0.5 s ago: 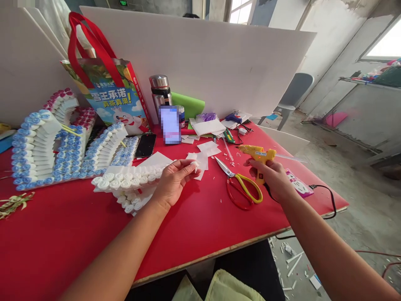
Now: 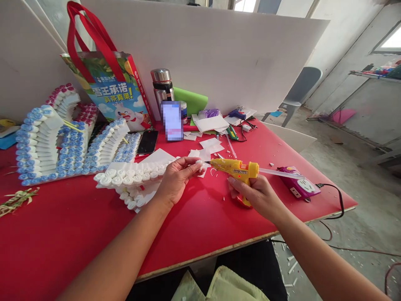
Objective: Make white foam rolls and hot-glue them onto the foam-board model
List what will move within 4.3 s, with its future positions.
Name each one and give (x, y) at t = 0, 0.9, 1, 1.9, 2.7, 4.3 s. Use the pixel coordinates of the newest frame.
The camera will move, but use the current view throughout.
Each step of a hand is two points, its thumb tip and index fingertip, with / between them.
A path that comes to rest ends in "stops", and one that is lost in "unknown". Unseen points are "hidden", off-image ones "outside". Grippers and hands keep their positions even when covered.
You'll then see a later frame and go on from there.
yellow hot glue gun: (239, 171) (236, 173) (236, 173) (236, 175) (235, 174) (264, 149)
right hand: (231, 180)/(234, 193) (229, 183)/(235, 196) (228, 182)/(236, 196) (227, 184)/(241, 201) (226, 185)/(243, 199) (255, 153)/(260, 161)

